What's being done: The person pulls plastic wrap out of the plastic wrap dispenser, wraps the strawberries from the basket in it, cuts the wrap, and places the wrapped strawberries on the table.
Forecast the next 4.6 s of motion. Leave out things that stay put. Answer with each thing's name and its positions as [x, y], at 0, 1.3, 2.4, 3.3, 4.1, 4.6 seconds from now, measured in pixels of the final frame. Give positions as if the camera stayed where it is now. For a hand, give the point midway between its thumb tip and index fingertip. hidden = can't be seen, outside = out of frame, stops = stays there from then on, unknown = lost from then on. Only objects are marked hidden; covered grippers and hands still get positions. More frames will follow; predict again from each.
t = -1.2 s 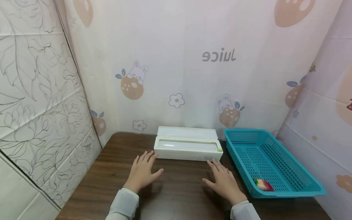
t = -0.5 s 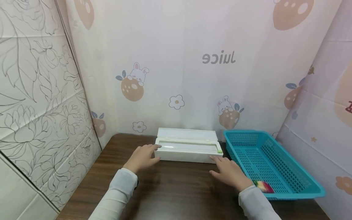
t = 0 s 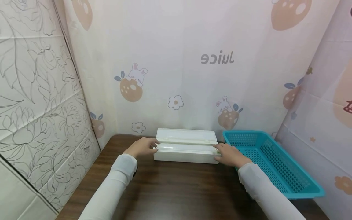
left hand: [164, 148] [168, 151] [168, 146] [169, 148] [170, 142] [169, 139]
right hand: [219, 152] [215, 151] [216, 150] [215, 150] [216, 145] [218, 143]

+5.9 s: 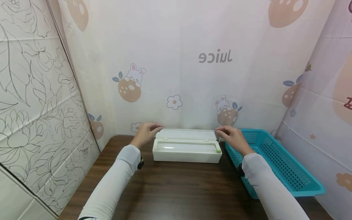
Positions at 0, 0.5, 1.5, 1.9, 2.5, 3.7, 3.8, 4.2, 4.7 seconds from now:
clear plastic wrap sheet: [189, 136] [189, 134] [190, 130] [190, 127] [191, 125] [192, 126] [192, 128] [192, 135] [193, 148]
left hand: [168, 128] [168, 123] [166, 114] [166, 110] [164, 104] [161, 110] [160, 114] [159, 126] [156, 148]
right hand: [223, 132] [225, 126] [228, 118] [230, 114] [233, 108] [239, 113] [240, 116] [244, 127] [244, 143]

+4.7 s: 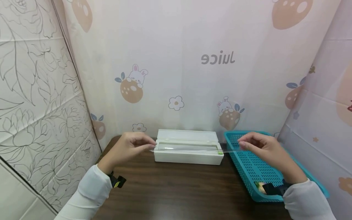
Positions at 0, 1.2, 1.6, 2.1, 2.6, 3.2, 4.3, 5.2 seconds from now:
clear plastic wrap sheet: [195, 149] [189, 173] [188, 177] [187, 183] [186, 186] stops
left hand: [158, 148] [160, 179] [161, 191] [160, 204] [159, 212] [158, 212] [167, 186] [174, 184]
right hand: [246, 145] [229, 184] [225, 198] [225, 211] [222, 215] [224, 213] [235, 185] [265, 186]

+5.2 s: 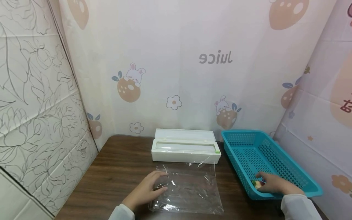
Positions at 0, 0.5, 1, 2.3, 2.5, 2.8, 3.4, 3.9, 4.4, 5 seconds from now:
red and yellow strawberry: [259, 184] hidden hidden [218, 164] [207, 170] [196, 176] [185, 192] stops
left hand: [172, 184] [171, 184] [167, 182] [160, 181] [163, 181] [165, 181] [171, 184] [175, 188] [176, 204] [174, 210]

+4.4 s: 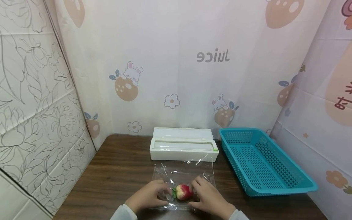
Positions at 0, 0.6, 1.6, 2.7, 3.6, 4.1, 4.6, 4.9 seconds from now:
red and yellow strawberry: [183, 193] [183, 193] [184, 194] [184, 189] [184, 185] [183, 187] [183, 183] [181, 182]
clear plastic wrap sheet: [184, 183] [184, 182] [183, 177] [183, 172] [183, 171] [182, 171] [182, 169] [182, 168]
left hand: [175, 202] [173, 208] [177, 193] [180, 184] [183, 179] [186, 186] [186, 183] [186, 181]
right hand: [195, 201] [199, 212] [199, 197] [194, 186] [195, 185] [193, 187] [194, 185] [188, 187]

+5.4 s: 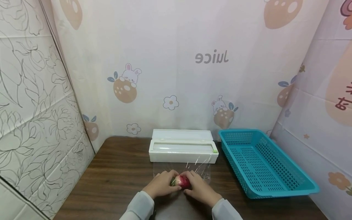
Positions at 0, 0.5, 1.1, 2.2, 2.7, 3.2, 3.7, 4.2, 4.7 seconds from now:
red and yellow strawberry: [181, 182] [182, 178] [183, 173] [182, 168] [182, 167] stops
left hand: [185, 184] [185, 179] [183, 173] [181, 168] [181, 166] [182, 165] [180, 165] [165, 153] [157, 148]
right hand: [188, 185] [187, 180] [189, 175] [192, 169] [191, 169] [190, 166] [191, 165] stops

